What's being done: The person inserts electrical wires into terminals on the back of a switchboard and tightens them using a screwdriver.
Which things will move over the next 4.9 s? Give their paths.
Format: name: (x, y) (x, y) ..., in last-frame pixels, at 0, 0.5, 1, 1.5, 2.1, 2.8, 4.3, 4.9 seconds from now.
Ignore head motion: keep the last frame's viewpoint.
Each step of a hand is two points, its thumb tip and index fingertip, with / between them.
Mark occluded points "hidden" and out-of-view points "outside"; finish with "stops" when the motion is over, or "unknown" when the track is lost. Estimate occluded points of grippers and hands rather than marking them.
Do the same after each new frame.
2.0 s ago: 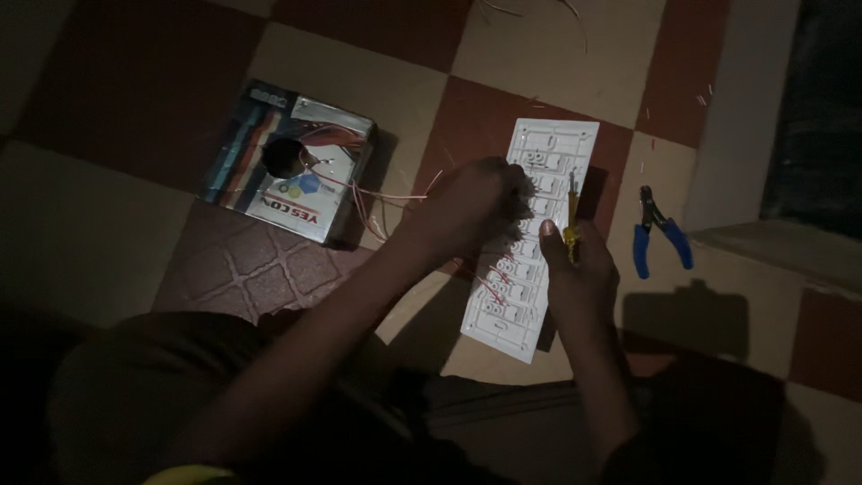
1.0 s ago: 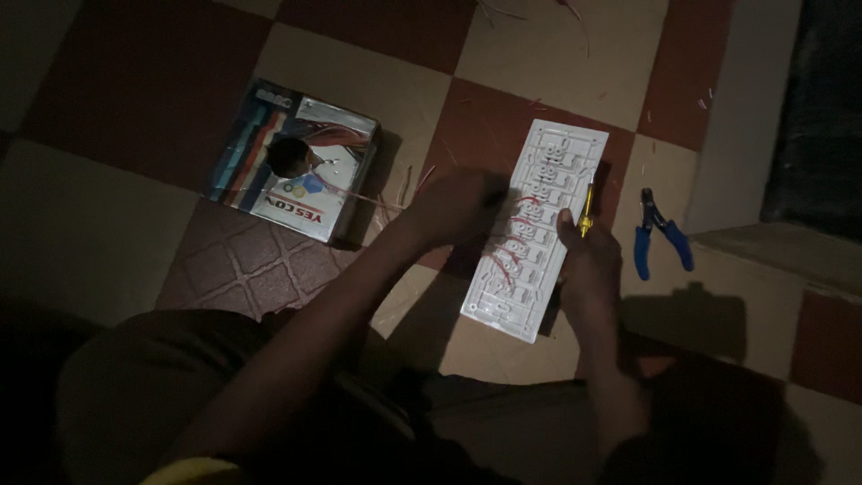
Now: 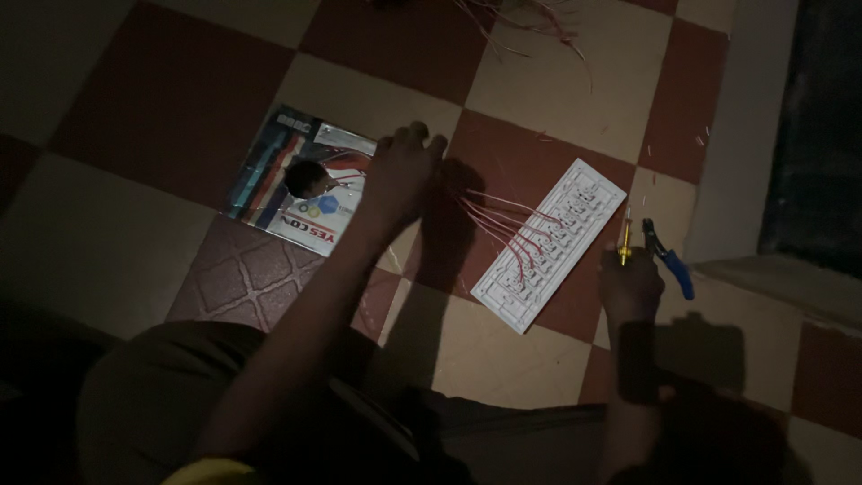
white switchboard panel: (550, 245) (550, 245) (550, 245) (533, 237) (508, 237) (504, 234) (499, 228) (533, 250)
yellow screwdriver: (625, 242) (556, 261) stops
blue-handled wire stripper: (663, 256) (623, 238) (613, 239) (597, 189) (340, 136) (259, 143) (328, 130) (628, 244)
bunch of short red wires: (496, 216) (477, 221) (471, 186) (454, 204) (412, 199) (385, 198) (411, 195) (459, 227)
left hand: (442, 168)/(438, 146) (466, 203)/(465, 216) (457, 170)/(451, 159) (443, 177)/(438, 180) (401, 190)/(405, 187) (397, 190)/(396, 174) (410, 187)/(406, 180) (391, 173)/(371, 162)
right hand: (609, 245)/(617, 261) (613, 253)/(627, 264) (631, 257)/(637, 267) (634, 218)/(631, 222) (435, 148)/(445, 136) (405, 197)/(366, 167) (447, 141)/(437, 120) (626, 246)/(627, 259)

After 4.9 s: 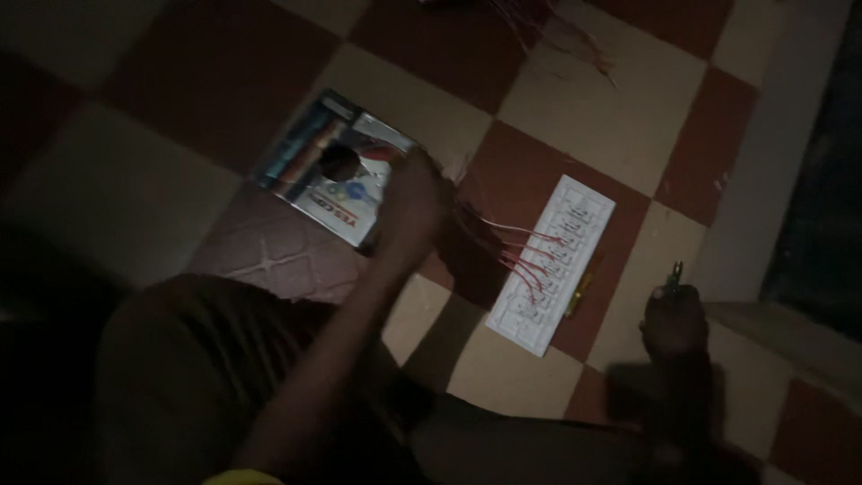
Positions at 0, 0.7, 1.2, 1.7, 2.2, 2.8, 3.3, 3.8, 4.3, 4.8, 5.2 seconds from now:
blue-handled wire stripper: (672, 287) (670, 289) (674, 280) (650, 293) (622, 270) (620, 279) (625, 287) (658, 280) (655, 282) (692, 312) (692, 312)
long red wire: hidden (352, 187) (408, 195) (502, 208) (446, 256) (446, 272) (462, 266) (462, 271) (442, 280) (442, 261) (445, 259)
left hand: (445, 175)/(426, 162) (370, 169)/(343, 156) (336, 129)/(328, 129) (549, 164)/(559, 170) (607, 254)/(608, 255) (609, 260)/(606, 257) (630, 276)/(602, 271) (628, 290)/(618, 293) (593, 256)/(592, 255) (605, 267)/(604, 255) (601, 261)/(614, 254)
right hand: (657, 288)/(655, 301) (657, 289)/(660, 284) (663, 272)/(660, 274) (645, 277)/(640, 287) (616, 296)/(621, 260) (620, 289)/(619, 263) (621, 300)/(623, 267) (646, 271)/(651, 267) (634, 292)/(656, 275) (625, 272)/(619, 274) (628, 280)/(622, 275)

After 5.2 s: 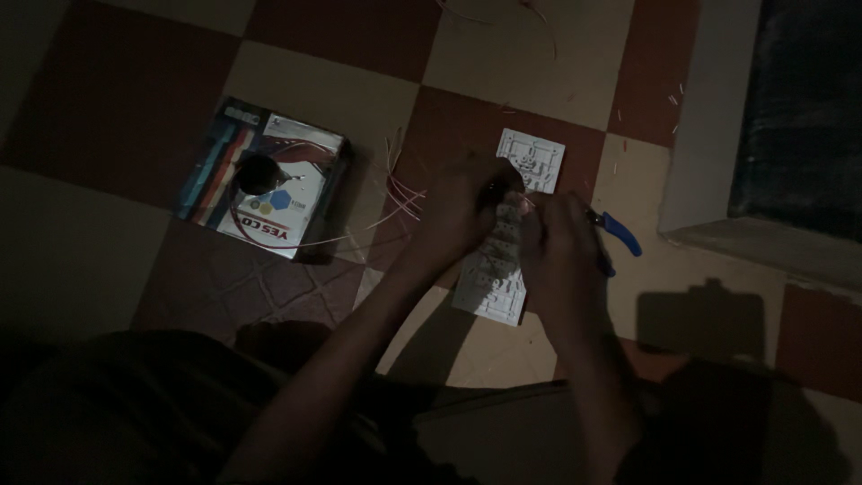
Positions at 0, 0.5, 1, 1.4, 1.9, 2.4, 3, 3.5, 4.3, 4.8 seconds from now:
left hand: (505, 196)/(515, 185) (510, 196)/(514, 186) (512, 202)/(516, 190) (506, 207)/(516, 189) (510, 203)/(520, 194) (512, 205)/(519, 194) (522, 205)/(520, 187) (526, 204)/(518, 192) (518, 199)/(520, 192) (517, 204)/(512, 204)
right hand: (530, 209)/(529, 205) (528, 222)/(540, 210) (529, 214)/(550, 203) (548, 205)/(534, 216) (550, 209)/(530, 215) (547, 204)/(530, 206) (553, 196)/(528, 204) (536, 205)/(536, 203) (546, 201)/(538, 199) (531, 203)/(529, 203)

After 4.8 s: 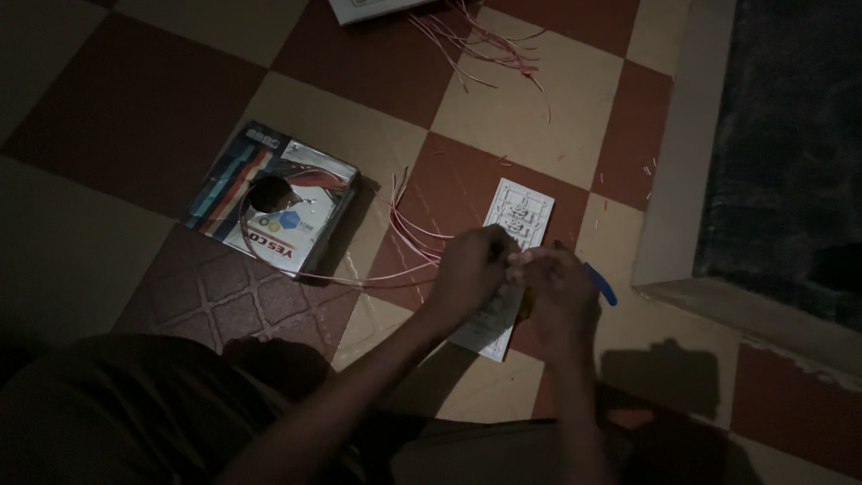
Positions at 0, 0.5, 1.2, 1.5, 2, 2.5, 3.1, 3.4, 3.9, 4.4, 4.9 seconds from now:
white switchboard panel: (501, 271) (501, 271) (496, 291) (500, 290) stops
long red wire: (360, 282) (362, 292) (346, 293) (349, 295) (350, 296) (358, 302) (361, 306) (363, 308) (369, 310) stops
left hand: (513, 256)/(508, 255) (494, 254)/(497, 251) (480, 267)/(489, 261) (480, 266)/(478, 263) (481, 270)/(478, 262) (489, 289)/(482, 273) (488, 283)/(486, 272) (489, 282)/(489, 273) (509, 292)/(497, 284) (506, 283)/(499, 281) (497, 277)/(496, 271)
right hand: (526, 256)/(524, 256) (561, 258)/(564, 261) (527, 275)/(528, 261) (527, 274)/(531, 262) (525, 274)/(530, 265) (524, 276)/(529, 265) (522, 274)/(529, 264) (522, 276)/(529, 265) (522, 276)/(531, 263) (524, 278)/(529, 260) (521, 277)/(523, 265)

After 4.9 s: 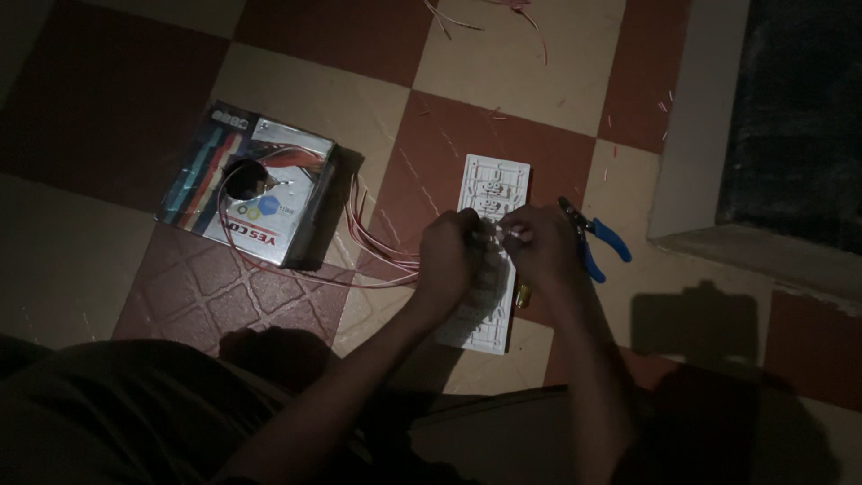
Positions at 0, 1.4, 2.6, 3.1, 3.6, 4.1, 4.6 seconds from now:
yellow screwdriver: (521, 290) (521, 290) (521, 290) (538, 261) (523, 198) (474, 203) (444, 211)
long red wire: (347, 284) (340, 289) (331, 289) (322, 281) (325, 272) (326, 280) (327, 282)
left hand: (478, 238)/(477, 232) (480, 231)/(479, 242) (470, 234)/(473, 241) (478, 224)/(482, 212) (481, 227)/(504, 216) stops
right hand: (503, 236)/(506, 224) (498, 244)/(499, 240) (490, 241)/(504, 240) (535, 280)/(556, 272) (559, 191)/(582, 163) (520, 198)/(538, 167) (497, 207)/(497, 161)

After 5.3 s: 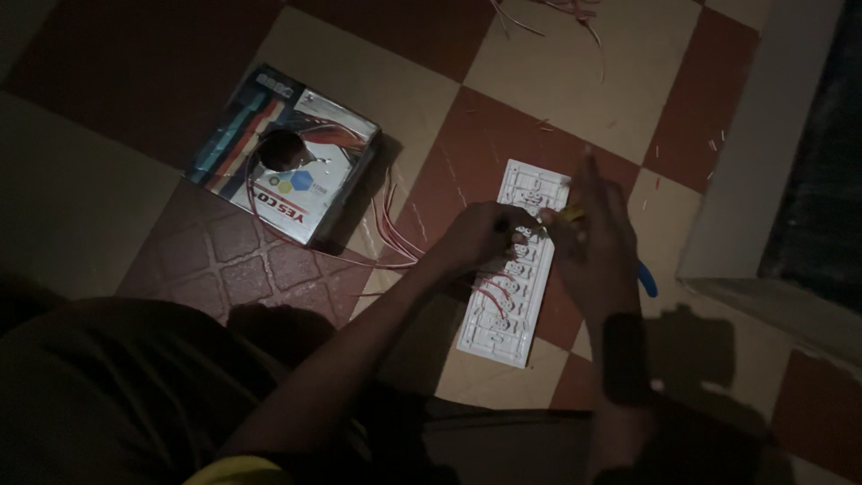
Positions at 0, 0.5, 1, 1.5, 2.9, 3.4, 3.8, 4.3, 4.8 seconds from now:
white switchboard panel: (515, 263) (516, 260) (515, 258) (513, 254) (492, 250) (483, 247) (498, 260) stops
yellow screwdriver: (563, 217) (568, 213) (561, 213) (557, 218) (473, 202) (493, 218) (524, 236) (526, 229) (539, 228)
left hand: (513, 245)/(534, 228) (512, 240)/(537, 225) (516, 237)/(538, 223) (516, 237)/(534, 224) (483, 228)/(468, 217) (484, 220)/(474, 201) (498, 229)/(490, 212) (505, 232)/(495, 212) (503, 232)/(498, 215)
right hand: (550, 217)/(582, 156) (550, 210)/(581, 156) (537, 213)/(568, 161) (552, 207)/(572, 154) (517, 223)/(520, 213) (544, 239)/(552, 238) (561, 240)/(566, 251) (562, 229)/(564, 247) (567, 239)/(573, 234)

